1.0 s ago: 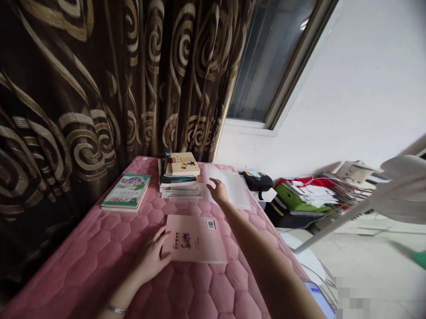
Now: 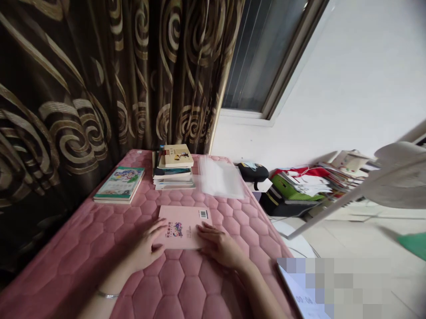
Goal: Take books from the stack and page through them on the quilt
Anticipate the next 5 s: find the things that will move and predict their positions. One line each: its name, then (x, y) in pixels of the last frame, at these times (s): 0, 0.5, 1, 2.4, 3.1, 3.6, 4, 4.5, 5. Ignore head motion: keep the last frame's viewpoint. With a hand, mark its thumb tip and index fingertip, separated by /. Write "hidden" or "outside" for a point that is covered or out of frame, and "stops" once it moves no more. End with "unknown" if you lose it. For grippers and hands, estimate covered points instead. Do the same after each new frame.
left hand: (161, 243)/(170, 226) (158, 243)/(167, 223) (160, 243)/(169, 227) (162, 199)/(163, 199) (161, 191)/(161, 192) (172, 186)/(168, 187) (169, 191)/(169, 192) (165, 192)/(167, 193) (164, 194)/(166, 194)
right hand: (203, 250)/(196, 230) (202, 249)/(195, 231) (202, 248)/(196, 231) (189, 207)/(188, 193) (177, 214)/(177, 198) (176, 219)/(173, 204) (179, 222)/(173, 208) stops

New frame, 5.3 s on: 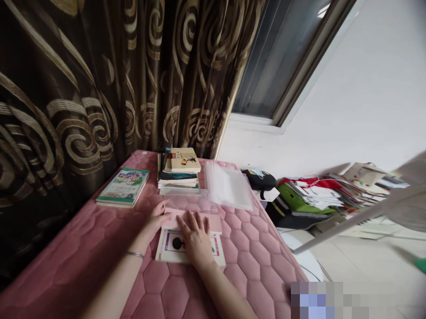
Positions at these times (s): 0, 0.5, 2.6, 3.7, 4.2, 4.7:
left hand: (174, 213)/(171, 200) (172, 212)/(168, 200) (170, 213)/(167, 203) (166, 213)/(165, 210) stops
right hand: (188, 233)/(178, 216) (200, 220)/(195, 211) (206, 217)/(212, 212) (207, 217)/(210, 215) (208, 223)/(207, 220) (207, 221)/(209, 224)

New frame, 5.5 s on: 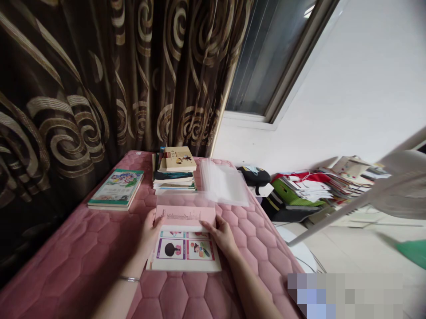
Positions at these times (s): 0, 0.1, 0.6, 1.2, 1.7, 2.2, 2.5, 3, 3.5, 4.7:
right hand: (204, 221)/(204, 218) (203, 221)/(205, 220) (203, 223)/(206, 216) (204, 222)/(206, 217) (204, 222)/(207, 218) (204, 221)/(211, 225) (204, 221)/(208, 223) (203, 221)/(210, 225) (204, 222)/(206, 217) (203, 219)/(210, 225)

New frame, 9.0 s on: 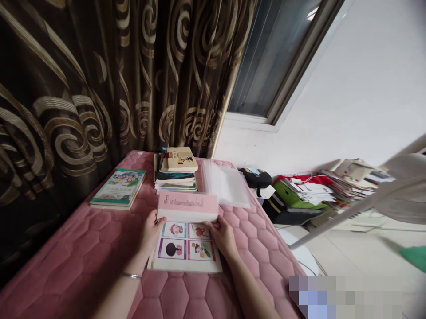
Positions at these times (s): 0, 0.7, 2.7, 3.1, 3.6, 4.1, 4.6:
pink paperback book: (186, 233) (187, 233) (188, 262) stops
clear plastic book cover: (188, 195) (188, 193) (186, 212) stops
left hand: (167, 217)/(165, 212) (166, 214)/(164, 215) (161, 227)/(158, 221) (162, 230)/(165, 220) (165, 231)/(173, 218) (187, 219)/(180, 205) (181, 219)/(183, 206)
right hand: (206, 221)/(212, 226) (209, 216)/(209, 220) (210, 228)/(213, 222) (207, 230)/(203, 216) (193, 234)/(191, 221) (193, 234)/(191, 222) (175, 217)/(179, 206)

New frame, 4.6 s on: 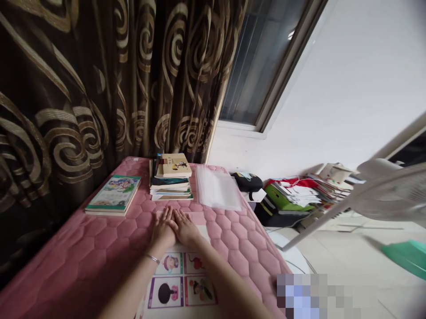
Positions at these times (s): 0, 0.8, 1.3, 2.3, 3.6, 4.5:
left hand: (175, 224)/(177, 211) (182, 223)/(184, 210) (170, 224)/(172, 213) (187, 223)/(187, 212) (155, 245)/(156, 235) (156, 246)/(155, 237)
right hand: (170, 222)/(173, 211) (187, 221)/(193, 211) (170, 221)/(175, 209) (191, 223)/(197, 211) (168, 227)/(177, 215) (154, 224)/(163, 218)

